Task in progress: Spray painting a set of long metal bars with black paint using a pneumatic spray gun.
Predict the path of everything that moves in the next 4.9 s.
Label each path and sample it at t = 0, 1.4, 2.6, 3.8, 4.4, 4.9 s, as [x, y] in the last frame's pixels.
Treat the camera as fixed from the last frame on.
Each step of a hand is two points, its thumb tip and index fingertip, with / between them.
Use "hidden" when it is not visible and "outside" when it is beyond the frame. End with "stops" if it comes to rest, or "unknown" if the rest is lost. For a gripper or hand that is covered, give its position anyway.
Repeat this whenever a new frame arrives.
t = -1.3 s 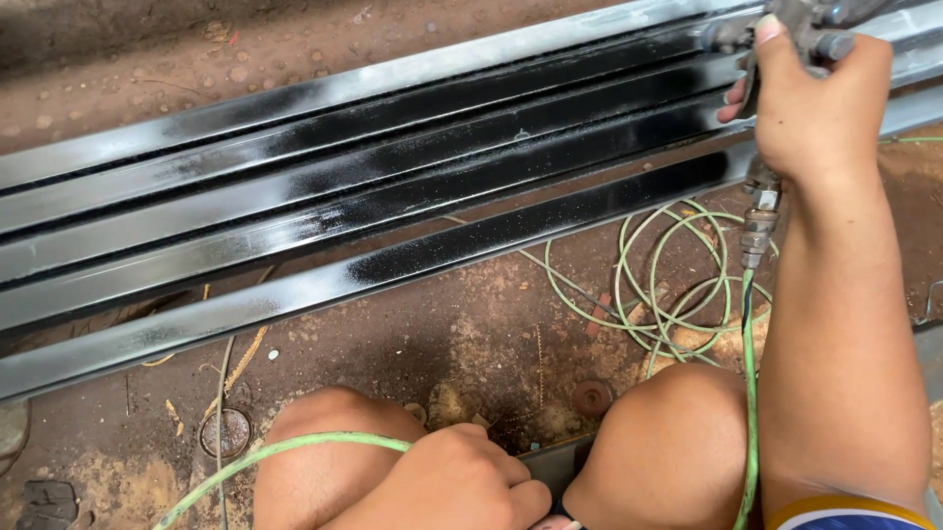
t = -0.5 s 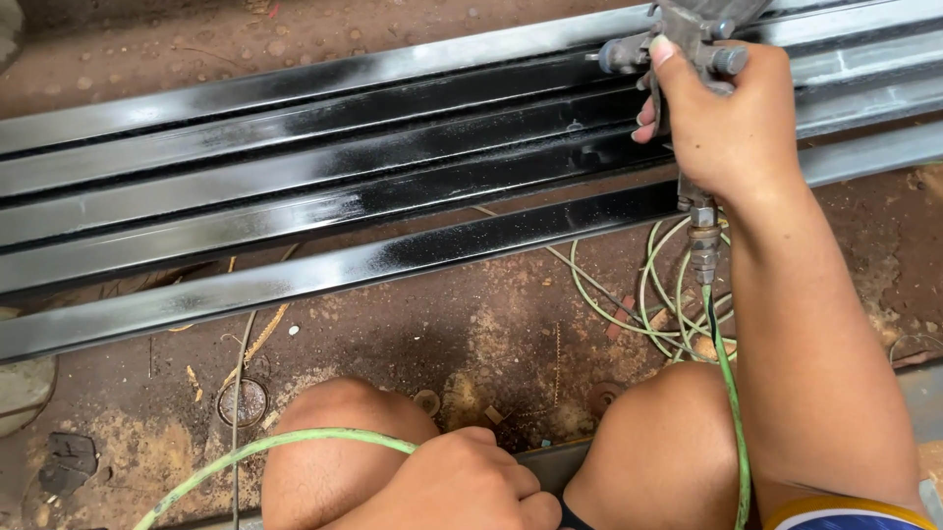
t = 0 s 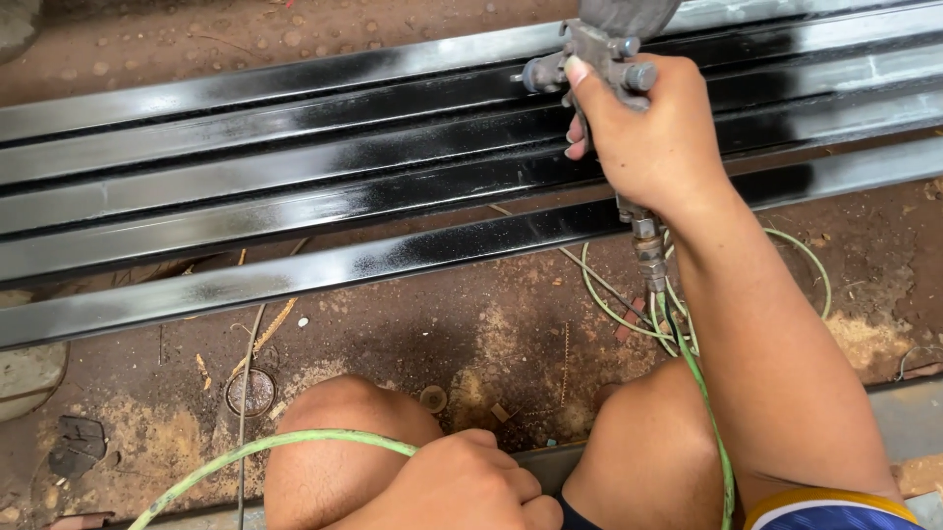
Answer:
gray metal spray gun: [601, 71] [771, 49] outside [610, 27] [461, 38] [532, 28]
green air hose: [346, 436] [370, 411] [409, 427] [347, 452] [328, 467] [340, 460]
left hand: outside/[516, 525] [598, 525]/[530, 507] [609, 476]/[575, 477] [549, 502]/[532, 506] [528, 519]/[495, 518] [544, 511]/[521, 520]
right hand: [574, 66]/[580, 122] [742, 40]/[726, 83] outside/[901, 30] [584, 25]/[595, 83] [428, 38]/[445, 96] [504, 26]/[516, 83]

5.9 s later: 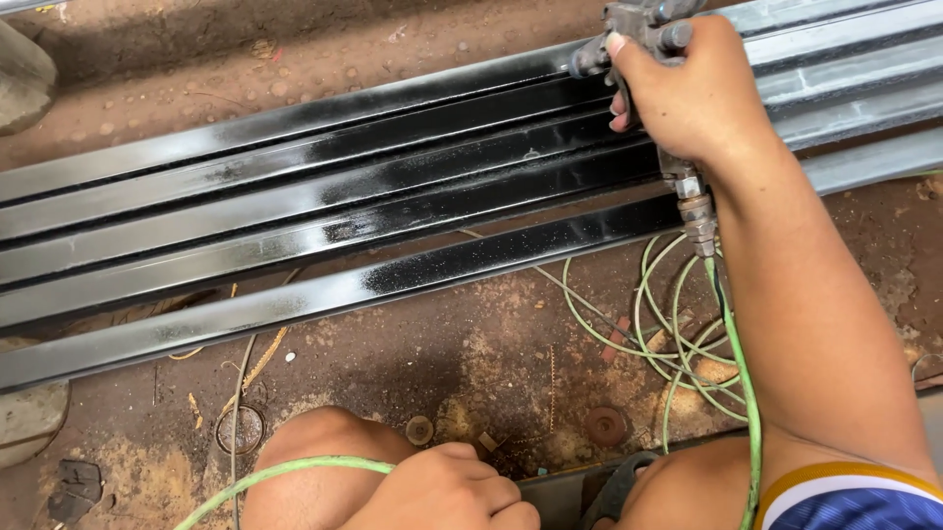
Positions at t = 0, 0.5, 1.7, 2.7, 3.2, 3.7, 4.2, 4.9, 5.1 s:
gray metal spray gun: [637, 41] [734, 29] [728, 45] [559, 76] [481, 88] [375, 107] [395, 100] [585, 56] [626, 46]
green air hose: [327, 461] [340, 461] [330, 478] [292, 513] [282, 517] [279, 517] [288, 507] [315, 478] [320, 473]
left hand: outside [541, 519]/[514, 522] outside outside outside outside outside [515, 522]/outside [521, 520]/outside
right hand: [615, 40]/[610, 77] [715, 14]/[719, 23] [723, 1]/outside [544, 34]/[550, 44] [458, 51]/[461, 64] [344, 77]/[358, 105] [367, 86]/[382, 103] [563, 47]/[571, 64] [604, 41]/[607, 77]

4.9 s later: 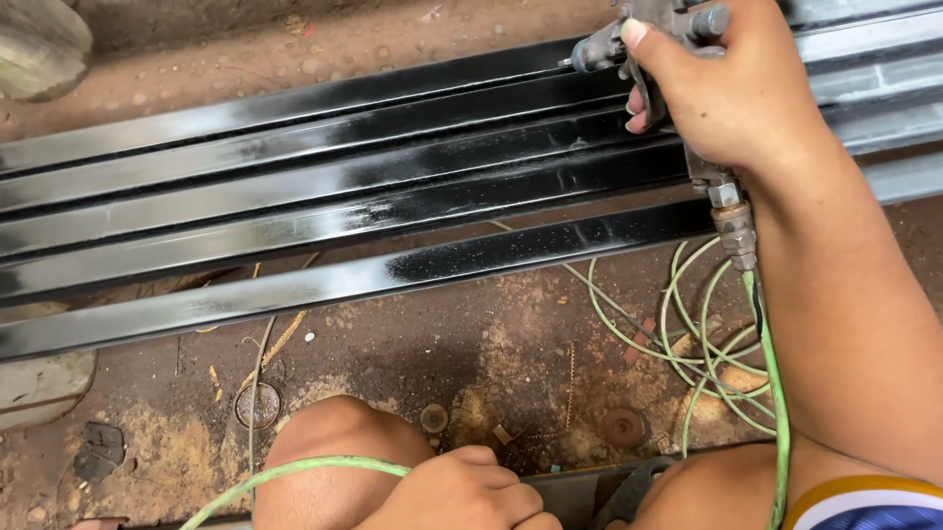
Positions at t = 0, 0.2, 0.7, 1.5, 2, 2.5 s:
gray metal spray gun: [656, 37] [702, 26] [820, 31] [914, 129] [834, 39] [675, 38]
green air hose: [342, 462] [347, 457] [357, 460] [358, 465] [359, 466] [333, 479]
left hand: [543, 522]/outside [549, 521]/outside [560, 515]/[531, 529] [567, 514]/[540, 521] [562, 525]/[538, 529] outside
right hand: [632, 26]/[639, 45] [678, 21]/[677, 61] outside outside/[927, 0] outside/[827, 6] outside

